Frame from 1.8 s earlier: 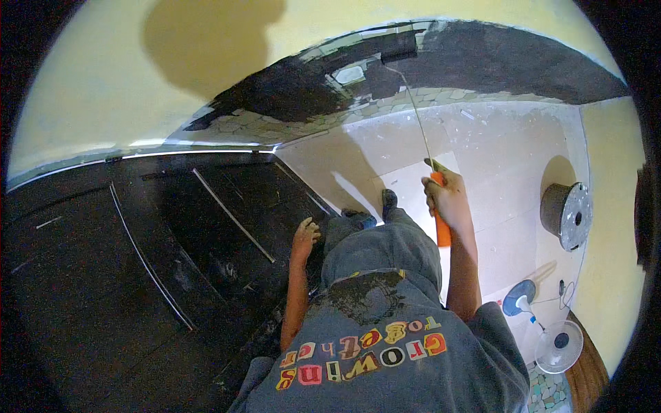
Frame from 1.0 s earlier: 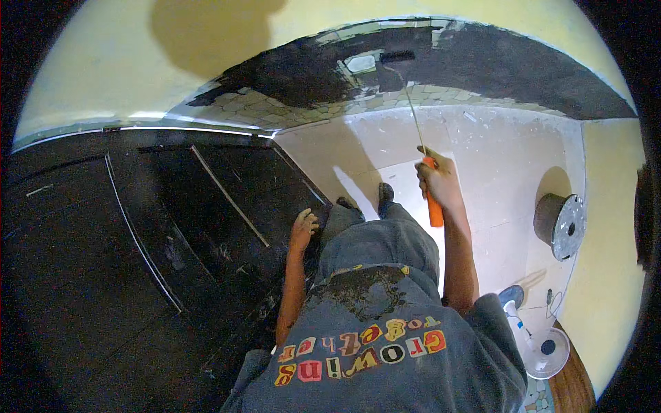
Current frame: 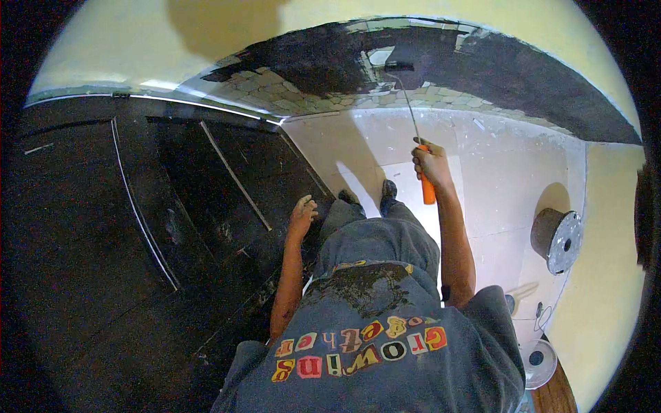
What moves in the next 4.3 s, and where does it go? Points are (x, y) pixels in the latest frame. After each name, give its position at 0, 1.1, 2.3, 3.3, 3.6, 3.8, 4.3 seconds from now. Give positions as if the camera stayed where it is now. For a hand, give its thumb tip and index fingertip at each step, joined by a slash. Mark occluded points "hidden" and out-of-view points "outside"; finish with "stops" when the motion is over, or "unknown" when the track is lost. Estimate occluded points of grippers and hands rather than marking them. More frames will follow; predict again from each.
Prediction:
paint roller with orange handle: (416, 130) (403, 131) (387, 134) (379, 133) (369, 132) (374, 135) (381, 138)
left hand: (312, 201)/(310, 196) (285, 219)/(282, 214) (271, 231)/(270, 228) (261, 236)/(262, 232) (258, 238)/(260, 234) (255, 238)/(257, 234) (252, 242)/(254, 238)
right hand: (415, 153)/(413, 140) (400, 150)/(398, 138) (382, 158)/(383, 144) (379, 159)/(376, 147) (370, 157)/(368, 146) (374, 161)/(373, 146) (383, 173)/(381, 154)

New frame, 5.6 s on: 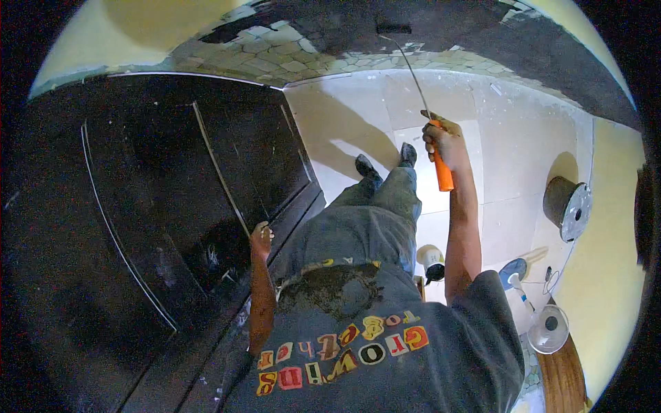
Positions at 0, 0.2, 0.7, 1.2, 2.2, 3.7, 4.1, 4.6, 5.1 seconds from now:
paint roller with orange handle: (426, 103) (414, 103) (406, 106) (402, 104) (407, 107) (435, 116) (429, 108) (435, 105) (435, 107)
left hand: (271, 224)/(272, 219) (275, 232)/(273, 226) (289, 218)/(289, 216) (381, 133)/(384, 138) (405, 120)/(410, 121) (440, 133)/(438, 127) (438, 121)/(437, 123) (441, 120)/(441, 119) (444, 126)/(444, 125)
right hand: (431, 128)/(426, 116) (412, 122)/(409, 111) (406, 125)/(404, 117) (401, 120)/(400, 115) (408, 121)/(407, 119) (434, 131)/(431, 129) (431, 122)/(428, 119) (436, 120)/(433, 120) (438, 129)/(435, 124)

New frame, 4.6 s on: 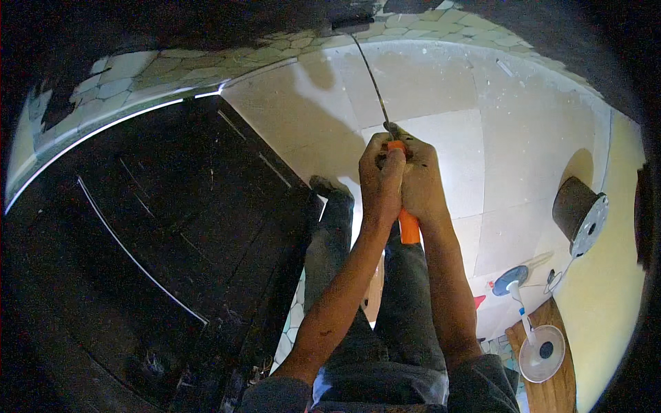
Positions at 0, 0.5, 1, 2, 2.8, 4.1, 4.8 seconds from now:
paint roller with orange handle: (387, 122) (387, 127) (397, 135) (393, 145) (402, 115) (411, 122) (421, 122)
left hand: (399, 157)/(400, 150) (405, 172)/(405, 163) (411, 187)/(408, 167) (408, 201)/(406, 183) (409, 141)/(412, 143) (415, 153)/(422, 147) (420, 149)/(427, 144)
right hand: (387, 158)/(385, 154) (393, 175)/(391, 158) (398, 190)/(393, 172) (399, 200)/(400, 177) (403, 144)/(399, 133) (411, 157)/(408, 149) (422, 153)/(418, 148)

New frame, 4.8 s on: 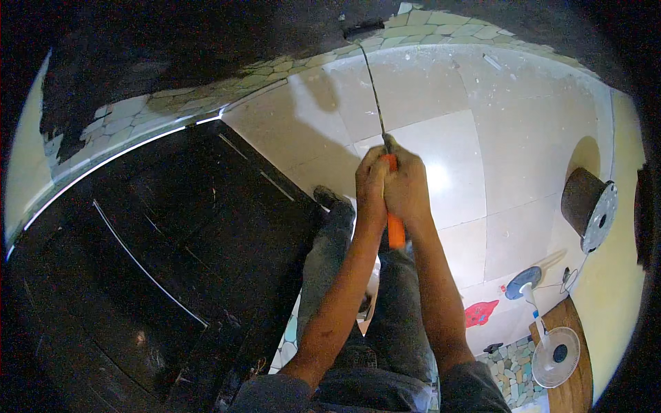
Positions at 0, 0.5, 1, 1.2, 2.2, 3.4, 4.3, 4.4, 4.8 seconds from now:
paint roller with orange handle: (383, 130) (390, 144) (396, 156) (396, 141) (403, 163) (390, 200) (279, 185) (276, 173) (319, 130)
left hand: (383, 157)/(393, 151) (392, 187)/(399, 176) (406, 218)/(408, 191) (407, 197)/(409, 179) (424, 231)/(416, 199) (393, 318)/(399, 285) (313, 317)/(307, 303) (319, 314)/(312, 298) (363, 279)/(351, 260)
right hand: (385, 161)/(384, 156) (389, 190)/(392, 168) (401, 214)/(397, 193) (400, 194)/(397, 178) (406, 231)/(408, 191) (386, 306)/(387, 284) (279, 197)/(278, 167) (286, 163)/(277, 149) (295, 85)/(291, 98)

